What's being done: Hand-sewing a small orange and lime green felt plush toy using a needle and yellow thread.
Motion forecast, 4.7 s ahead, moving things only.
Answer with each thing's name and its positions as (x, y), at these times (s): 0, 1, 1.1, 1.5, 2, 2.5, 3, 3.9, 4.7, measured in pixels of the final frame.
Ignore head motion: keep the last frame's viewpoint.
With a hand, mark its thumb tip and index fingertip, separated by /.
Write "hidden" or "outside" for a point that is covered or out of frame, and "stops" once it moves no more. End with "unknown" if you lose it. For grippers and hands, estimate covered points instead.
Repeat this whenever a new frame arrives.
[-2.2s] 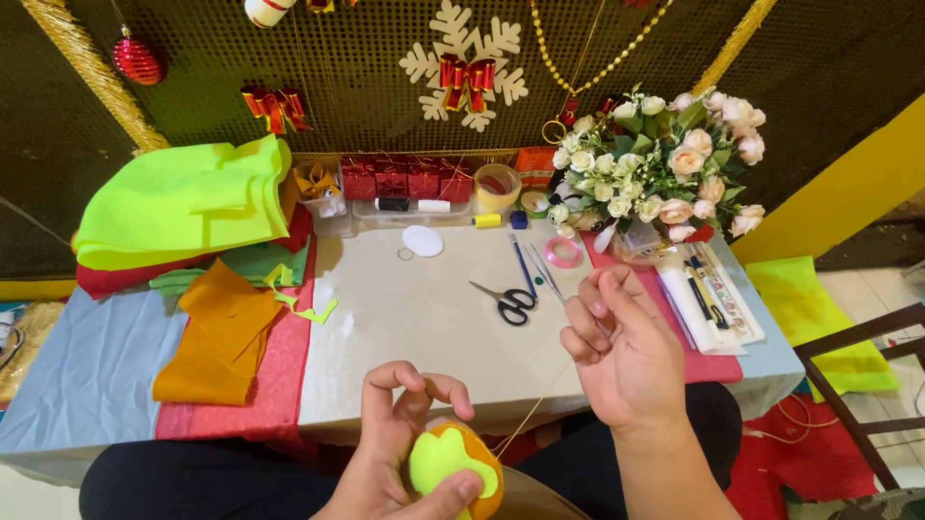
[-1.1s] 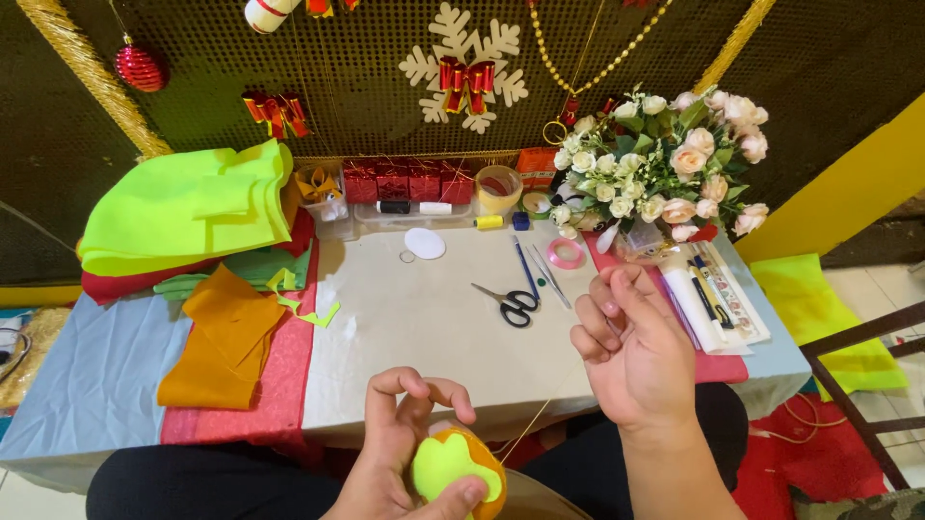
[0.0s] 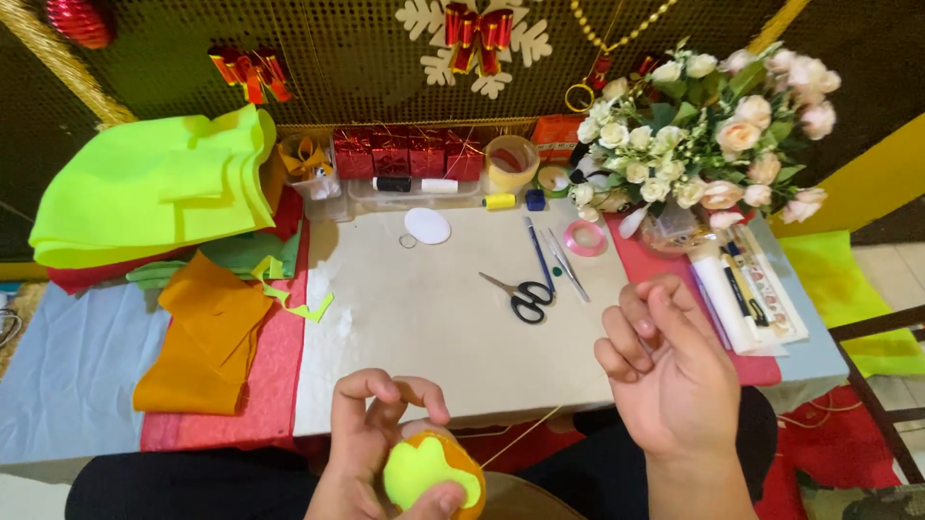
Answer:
orange and lime green felt plush toy: (434, 475) (403, 475) (405, 478) (406, 480) (422, 488) stops
sewing needle with yellow thread: (646, 344) (667, 313) (666, 312) (649, 309) (557, 427) (510, 459) (520, 474) (513, 474) (495, 467)
left hand: (455, 496)/(394, 400) (415, 462)/(383, 415) (406, 451)/(388, 421) (413, 463)/(406, 429) (438, 497)/(442, 446) (436, 488)/(447, 462) (438, 486)/(436, 451) (440, 490)/(438, 458) (438, 492)/(438, 473)
right hand: (666, 296)/(656, 299) (686, 299)/(669, 284) (690, 295)/(670, 280) (668, 296)/(650, 288) (561, 457)/(557, 455) (563, 492)/(524, 472) (559, 513)/(530, 514) (514, 506)/(538, 461) (500, 503)/(513, 457)

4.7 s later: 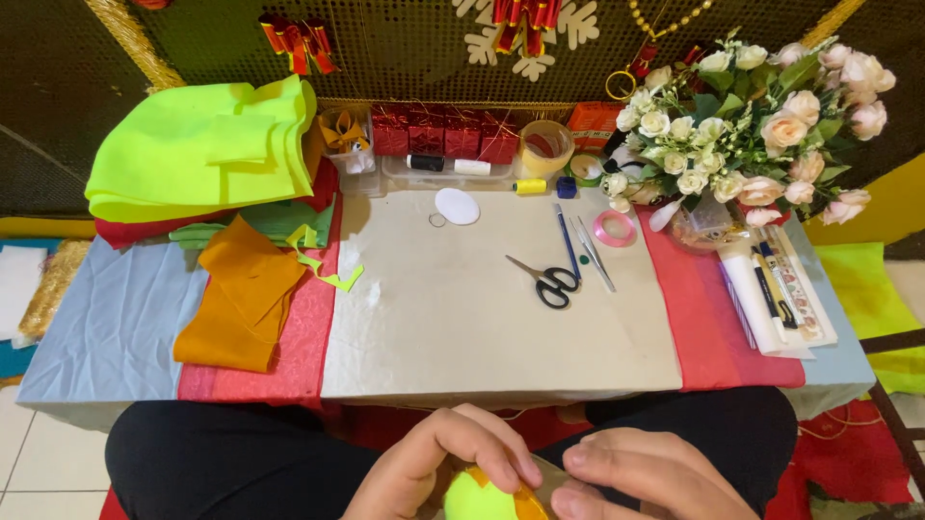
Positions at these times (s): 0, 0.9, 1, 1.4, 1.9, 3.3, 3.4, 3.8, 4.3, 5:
orange and lime green felt plush toy: (490, 498) (505, 496) (511, 497) (518, 494) (522, 496) (525, 500) (525, 500) (520, 500) (502, 503) (491, 478)
left hand: (505, 507)/(504, 483) (475, 493)/(486, 494) (481, 502)/(489, 497) (501, 504)/(495, 505) (498, 505)/(496, 506) (514, 507)/(505, 510) (510, 509)/(505, 507) (506, 500)/(502, 510) (492, 509)/(489, 494) (521, 509)/(469, 439)
right hand: (555, 505)/(576, 460) (561, 499)/(559, 476) (560, 502)/(555, 479) (570, 513)/(578, 482) outside/(559, 481) outside/(555, 498) outside/(559, 496) (559, 505)/(561, 493) (569, 499)/(576, 469) (558, 490)/(559, 451)

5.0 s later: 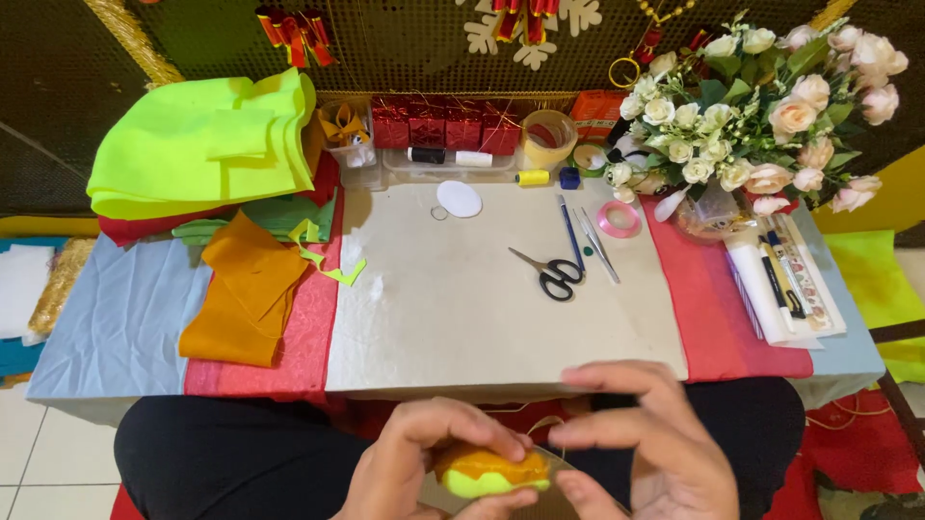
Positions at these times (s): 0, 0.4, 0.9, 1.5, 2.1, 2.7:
orange and lime green felt plush toy: (491, 471) (495, 454) (516, 495) (523, 513) (511, 508) (481, 339)
sewing needle with yellow thread: (549, 452) (530, 410) (695, 282) (739, 216) (705, 302) (517, 258)
left hand: (522, 502)/(469, 432) (519, 486)/(476, 380) outside/(507, 395) outside/(525, 420) outside/(530, 457) (486, 355)/(472, 319)
right hand: (559, 483)/(561, 443) (547, 436)/(542, 432) (688, 298)/(655, 303) (764, 204)/(737, 202) (729, 300)/(700, 226) (536, 252)/(528, 243)

